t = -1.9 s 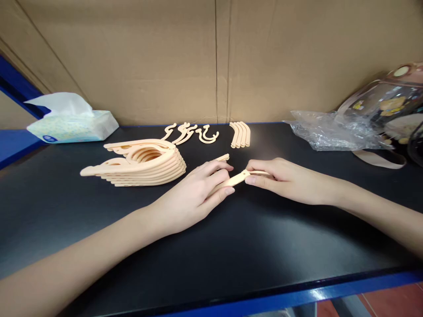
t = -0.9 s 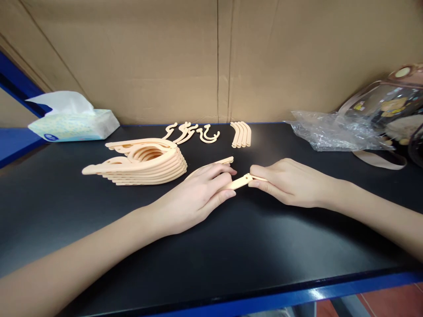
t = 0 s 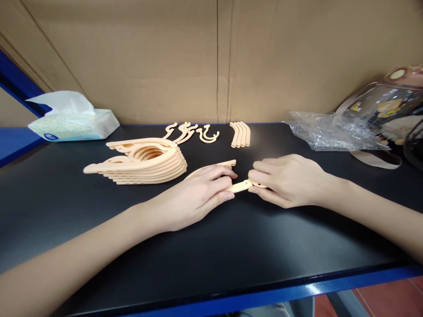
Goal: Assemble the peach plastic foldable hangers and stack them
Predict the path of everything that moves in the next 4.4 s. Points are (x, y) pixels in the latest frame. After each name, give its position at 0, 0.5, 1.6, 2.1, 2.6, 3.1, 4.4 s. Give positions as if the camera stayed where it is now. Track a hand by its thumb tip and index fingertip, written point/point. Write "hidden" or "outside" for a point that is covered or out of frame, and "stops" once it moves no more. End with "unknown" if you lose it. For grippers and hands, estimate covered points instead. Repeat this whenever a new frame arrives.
peach foldable hanger: (233, 185) (226, 188) (223, 204) (221, 202) (226, 187) (234, 186) (239, 193)
left hand: (232, 195)/(234, 199) (237, 199)/(232, 184) (224, 179)/(227, 168) (224, 169)/(227, 167) (218, 173)/(229, 169) (215, 179)/(235, 170) (240, 218)/(236, 173)
right hand: (251, 189)/(261, 187) (259, 190)/(265, 189) (259, 237)/(253, 219) (253, 239)/(232, 221) (257, 187)/(241, 189) (252, 168)/(244, 174) (252, 161)/(242, 164)

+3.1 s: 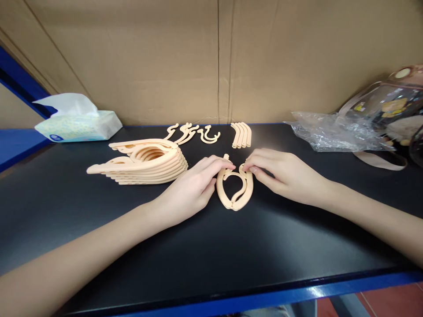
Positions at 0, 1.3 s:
peach foldable hanger: (235, 187) (240, 194)
left hand: (216, 180)/(235, 171) (240, 219)/(237, 174)
right hand: (253, 169)/(245, 174) (253, 162)/(242, 165)

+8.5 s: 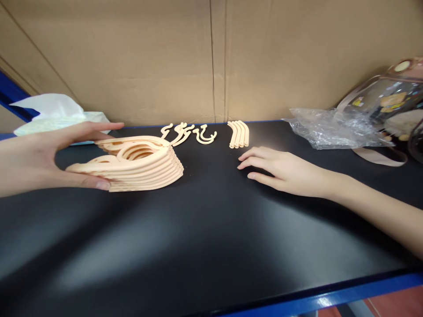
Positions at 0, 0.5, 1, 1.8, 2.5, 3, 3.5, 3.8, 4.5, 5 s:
pair of long curved hanger arms: (244, 133) (244, 133) (244, 133) (258, 134) (268, 158) (245, 194) (246, 198) stops
pair of short notched hanger pieces: (184, 134) (184, 134) (184, 134) (184, 134) (184, 134) (184, 134) (184, 134) (184, 134) (193, 144) (200, 151)
short notched hanger piece: (166, 131) (166, 131) (166, 131) (166, 131) (166, 131) (166, 131) (166, 131) (166, 131) (179, 140) (187, 145)
short notched hanger piece: (178, 133) (178, 133) (178, 133) (178, 133) (178, 133) (178, 133) (178, 133) (178, 133) (186, 140) (192, 144)
right hand: (251, 177)/(240, 172) (251, 177)/(240, 171) (250, 169)/(238, 158) (262, 146)/(269, 149) (284, 164)/(280, 162) (262, 202)/(251, 196) (261, 207)/(251, 196) (236, 156)/(235, 157) (170, 147)/(166, 147) (190, 155)/(184, 143)

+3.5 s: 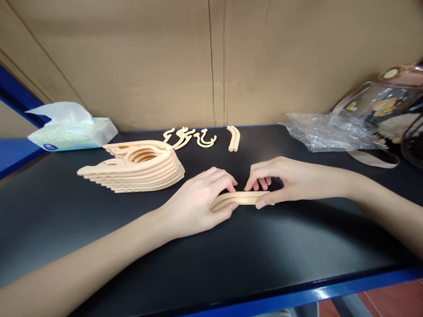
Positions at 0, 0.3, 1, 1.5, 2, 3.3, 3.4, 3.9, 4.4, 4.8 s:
peach hanger hook: (203, 145) (203, 145) hidden hidden (218, 152) (214, 139) (212, 132) (240, 127) (250, 163) (248, 169)
peach hanger hook: (206, 141) (206, 141) hidden hidden (219, 147) (216, 142) stops
pair of short notched hanger pieces: (185, 138) (185, 138) (194, 147) (200, 154) (202, 151) stops
short notched hanger piece: (167, 136) (167, 136) (179, 143) (187, 148) stops
short notched hanger piece: (179, 137) (179, 137) (188, 144) (194, 148) stops
right hand: (257, 206)/(249, 197) (234, 159)/(234, 159) (172, 151)/(168, 150) (191, 158)/(186, 147) (191, 131)/(184, 131) (217, 137)/(216, 141) (219, 132)/(217, 137) (253, 130)/(250, 132) (258, 163)/(260, 169) (255, 174)/(255, 178)

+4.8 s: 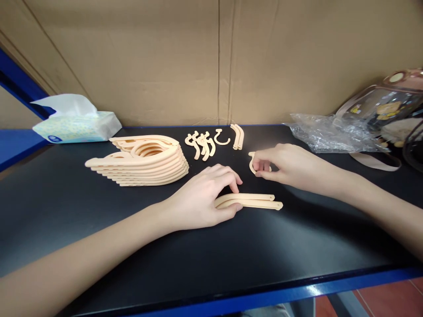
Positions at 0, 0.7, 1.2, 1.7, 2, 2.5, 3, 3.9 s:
pair of short notched hanger pieces: (208, 147) (208, 144) (212, 148) (214, 156) (222, 159) (227, 163) (229, 163) (231, 165)
left hand: (239, 206)/(236, 200) (225, 170)/(221, 156) (225, 172)/(223, 162) (221, 174)/(212, 175) (215, 174)/(217, 176) (214, 173)/(223, 174) (217, 173)/(229, 170) (228, 180)/(230, 176)
right hand: (259, 172)/(259, 176) (255, 167)/(256, 171) (255, 166)/(255, 170) (252, 166)/(252, 168) (247, 172)/(238, 162) (245, 177)/(235, 162) (246, 172)/(240, 166) (250, 169)/(235, 164)

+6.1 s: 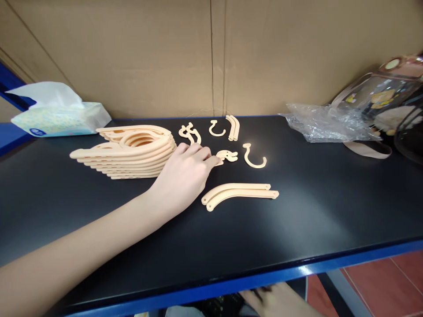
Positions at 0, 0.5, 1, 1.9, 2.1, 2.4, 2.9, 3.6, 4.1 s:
right hand: outside/(235, 297) (258, 284)/(250, 281) (247, 301)/(241, 289) (254, 301)/(245, 293) (253, 300)/(248, 297) (252, 302)/(249, 297) (253, 302)/(249, 298) (258, 286)/(250, 282) (254, 293)/(246, 287)

